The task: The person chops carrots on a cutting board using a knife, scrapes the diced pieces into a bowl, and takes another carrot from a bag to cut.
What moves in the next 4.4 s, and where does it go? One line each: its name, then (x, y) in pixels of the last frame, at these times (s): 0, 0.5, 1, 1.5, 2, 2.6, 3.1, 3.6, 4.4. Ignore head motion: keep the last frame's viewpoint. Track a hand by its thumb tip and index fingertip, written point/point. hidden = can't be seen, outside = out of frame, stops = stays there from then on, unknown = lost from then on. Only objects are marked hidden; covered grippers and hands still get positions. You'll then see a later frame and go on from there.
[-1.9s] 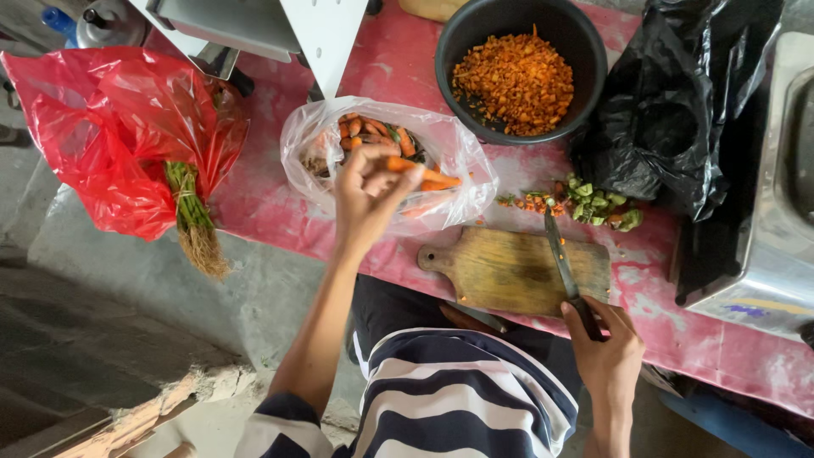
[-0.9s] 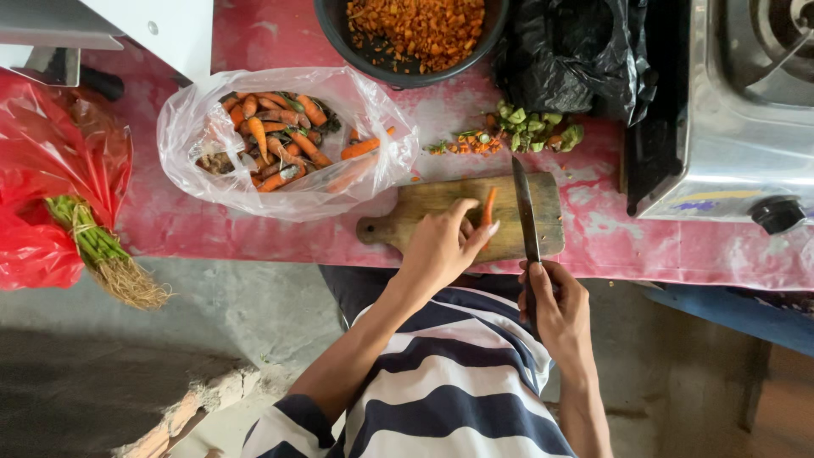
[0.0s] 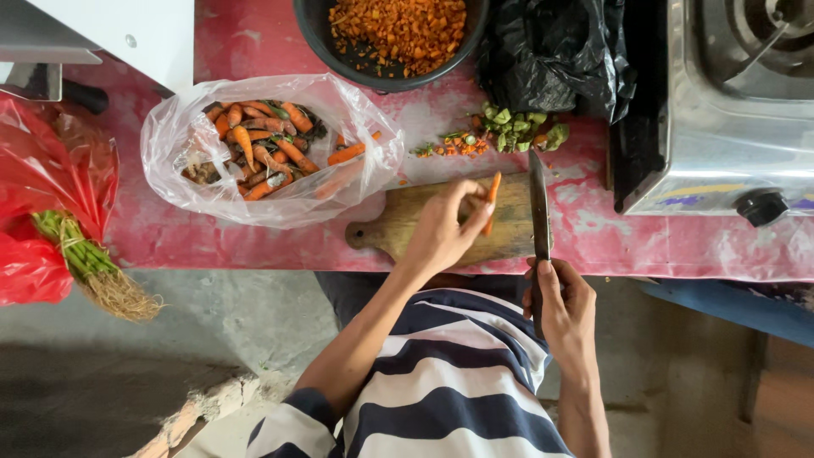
black-handled kitchen knife: (541, 239) (530, 238) (525, 238) (511, 241) (506, 244) (521, 243) (529, 245) (524, 245) (509, 249)
small slender carrot: (491, 205) (481, 196) (482, 195) (477, 213) (480, 216) (461, 197) (445, 223) (489, 222) (484, 233)
left hand: (489, 209)/(483, 200) (482, 205)/(482, 190) (476, 206)/(480, 185) (467, 222)/(479, 201) (478, 220)/(484, 208) (464, 210)/(468, 178) (436, 225)/(449, 216) (479, 233)/(491, 211) (479, 239)/(490, 224)
right hand: (544, 262)/(527, 265) (534, 267)/(518, 275) (531, 270)/(515, 273) (517, 272)/(504, 275) (513, 276)/(500, 279) (526, 275)/(511, 279) (534, 273)/(518, 281) (534, 284)/(517, 283) (517, 286)/(500, 289)

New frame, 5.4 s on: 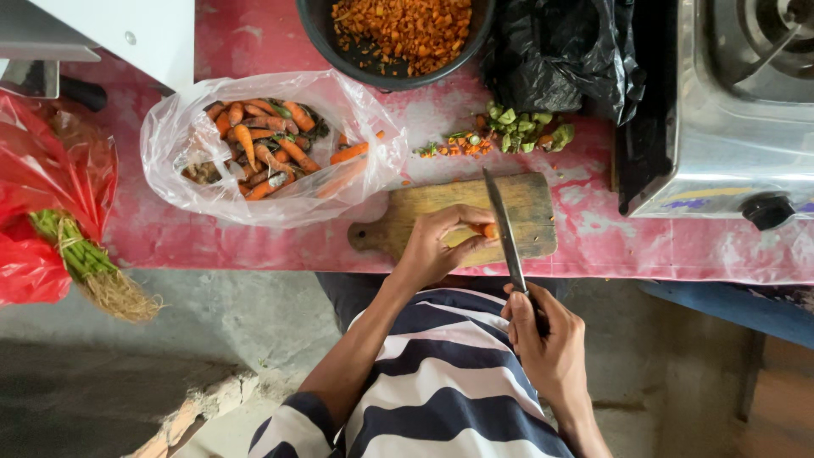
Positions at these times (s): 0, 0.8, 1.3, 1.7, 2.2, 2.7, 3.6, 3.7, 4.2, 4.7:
black-handled kitchen knife: (510, 253) (504, 250) (513, 244) (510, 249) (509, 240) (508, 259) (514, 260) (512, 258) (518, 270) (504, 272)
small slender carrot: (488, 232) (484, 230) (489, 224) (482, 215) (483, 218) (482, 238) (491, 251) (489, 249) (486, 240) (479, 245)
left hand: (488, 240)/(489, 219) (486, 239)/(486, 221) (491, 235)/(490, 216) (485, 223)/(480, 205) (484, 227)/(482, 209) (478, 247)/(490, 233) (489, 256)/(496, 245) (487, 254)/(493, 245) (485, 242)/(492, 234) (474, 255)/(479, 243)
right hand: (517, 295)/(508, 291) (505, 290)/(509, 278) (512, 280)/(508, 276) (512, 289)/(510, 280) (510, 274)/(502, 283) (518, 297)/(510, 292) (523, 301)/(505, 297) (521, 300)/(504, 296) (532, 316)/(520, 308) (511, 318)/(500, 311)

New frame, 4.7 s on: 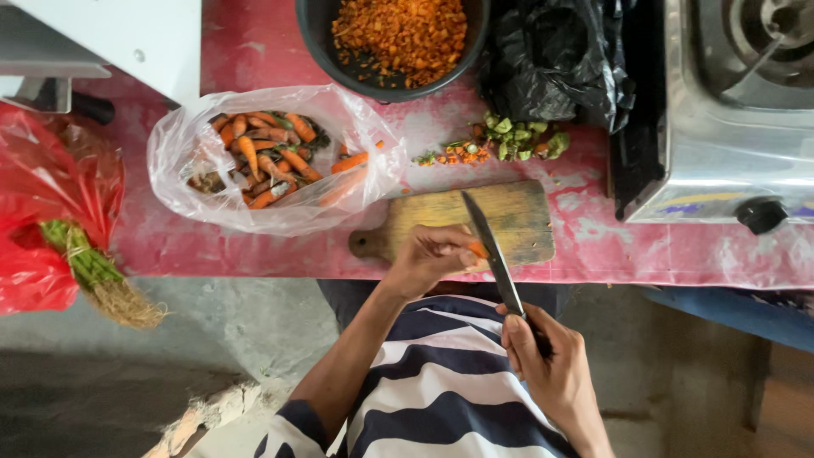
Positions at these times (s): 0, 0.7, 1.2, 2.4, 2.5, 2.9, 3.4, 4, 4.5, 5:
black-handled kitchen knife: (501, 275) (506, 256) (511, 269) (502, 250) (500, 253) (497, 254) (502, 271) (498, 262) stops
small slender carrot: (477, 249) (485, 245) (492, 253) (486, 238) (483, 237) (476, 244) (478, 237) (485, 238) (472, 234) (480, 239)
left hand: (472, 259)/(477, 247) (477, 246)/(491, 240) (483, 259)/(496, 253) (477, 242)/(489, 244) (471, 238)/(482, 236) (471, 242)/(484, 239) (467, 239)/(476, 243) (474, 244)/(478, 240) (468, 234)/(479, 224) (470, 238)/(490, 212)
right hand: (508, 320)/(498, 314) (514, 296)/(500, 296) (520, 314)/(504, 309) (505, 287)/(489, 290) (510, 289)/(493, 291) (503, 292)/(488, 294) (513, 308)/(496, 309) (511, 297)/(494, 301) (510, 301)/(494, 302) (504, 287)/(513, 284)

